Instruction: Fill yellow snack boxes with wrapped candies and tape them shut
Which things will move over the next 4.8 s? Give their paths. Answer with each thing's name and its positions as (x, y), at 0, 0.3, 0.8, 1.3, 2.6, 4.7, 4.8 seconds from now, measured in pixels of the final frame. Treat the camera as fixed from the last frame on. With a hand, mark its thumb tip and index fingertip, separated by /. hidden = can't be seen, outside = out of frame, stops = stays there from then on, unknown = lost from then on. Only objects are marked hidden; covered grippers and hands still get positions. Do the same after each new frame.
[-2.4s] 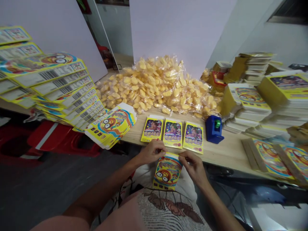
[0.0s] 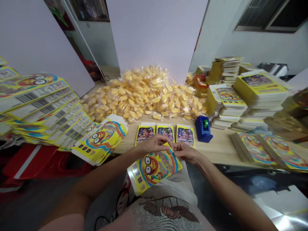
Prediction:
yellow snack box: (155, 168) (156, 151) (155, 144) stops
wrapped yellow candy: hidden hidden hidden hidden hidden (161, 115) (159, 121)
left hand: (171, 149)/(172, 148) (159, 136)/(163, 123) (153, 143)/(150, 131) (153, 119)/(156, 114) (154, 119)/(154, 118) unknown
right hand: (172, 155)/(171, 154) (175, 149)/(171, 142) (162, 159)/(155, 159) (157, 108)/(154, 107) (164, 113)/(166, 114) (163, 110)/(163, 113) (160, 115)/(161, 119)

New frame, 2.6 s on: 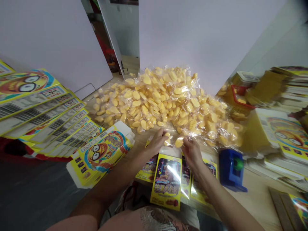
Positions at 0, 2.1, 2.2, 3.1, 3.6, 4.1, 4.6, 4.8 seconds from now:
yellow snack box: (167, 180) (167, 180) (167, 180) (167, 186) (169, 204) (167, 224) outside outside
wrapped yellow candy: hidden (179, 139) (174, 146) hidden hidden hidden hidden hidden
right hand: (184, 138)/(186, 139) (184, 134)/(182, 136) (177, 139)/(177, 143) (172, 165)/(175, 168) (172, 187)/(167, 174) (188, 208)/(193, 201) (180, 228)/(177, 219) (179, 228)/(177, 226)

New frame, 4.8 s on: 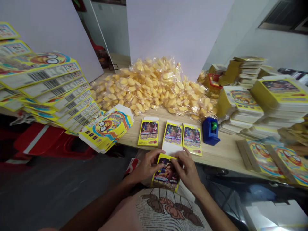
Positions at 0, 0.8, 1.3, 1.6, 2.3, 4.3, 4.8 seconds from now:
yellow snack box: (167, 171) (167, 172) (166, 174) (166, 174) (168, 174) (169, 152) (170, 158)
left hand: (164, 165)/(165, 155) (163, 156)/(162, 158) (163, 159)/(163, 159) (162, 158)/(164, 155) (167, 156)/(165, 158) (181, 137)/(180, 133) (190, 151)/(190, 146)
right hand: (173, 161)/(172, 160) (179, 162)/(179, 161) (179, 163)/(177, 160) (177, 159)/(175, 158) (177, 160)/(178, 163) (217, 140)/(213, 143) (194, 151)/(195, 154)

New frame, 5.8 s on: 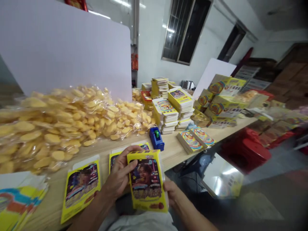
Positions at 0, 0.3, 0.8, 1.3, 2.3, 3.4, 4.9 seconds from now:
yellow snack box: (147, 182) (172, 159) (193, 141) stops
yellow snack box: (117, 158) (117, 158) (109, 174) (97, 173) (99, 172) stops
left hand: (137, 160)/(136, 148) (118, 166)/(117, 160) (116, 179)/(115, 165) (104, 160)/(105, 157) (116, 115)/(115, 111) (111, 149)/(109, 153) (108, 147)/(103, 148)

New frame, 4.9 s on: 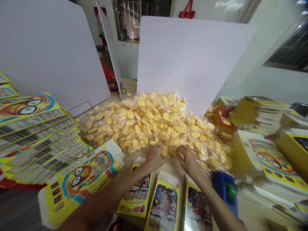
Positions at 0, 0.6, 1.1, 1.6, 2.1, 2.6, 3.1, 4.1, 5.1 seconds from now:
yellow snack box: (163, 205) (163, 205) (163, 205) (163, 205) (163, 205) (164, 220) outside outside outside
wrapped yellow candy: hidden hidden hidden (165, 166) (166, 178) hidden hidden hidden hidden
wrapped yellow candy: hidden hidden hidden (180, 164) (173, 180) hidden hidden hidden hidden
left hand: (169, 158)/(165, 155) (166, 142)/(166, 145) unknown
right hand: (178, 153)/(175, 154) (175, 130)/(177, 129) (162, 137)/(162, 133) (183, 155)/(184, 158) (178, 172)/(176, 174) (172, 197)/(170, 197) (181, 190)/(181, 174) (186, 226)/(194, 199) outside

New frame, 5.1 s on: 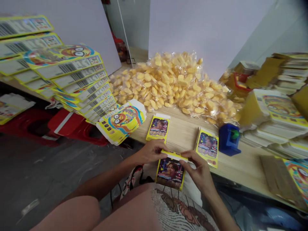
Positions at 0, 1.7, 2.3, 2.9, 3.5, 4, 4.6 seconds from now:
yellow snack box: (171, 171) (195, 150) (182, 154) (186, 158) outside outside outside
yellow snack box: (207, 146) (207, 146) (207, 146) (207, 146) (207, 146) (203, 144) (184, 142)
left hand: (169, 155)/(171, 154) (199, 139)/(196, 132) (193, 148)/(197, 144) (195, 153)/(199, 147) (205, 134)/(196, 125) (200, 141)/(194, 134) (181, 136)/(181, 124)

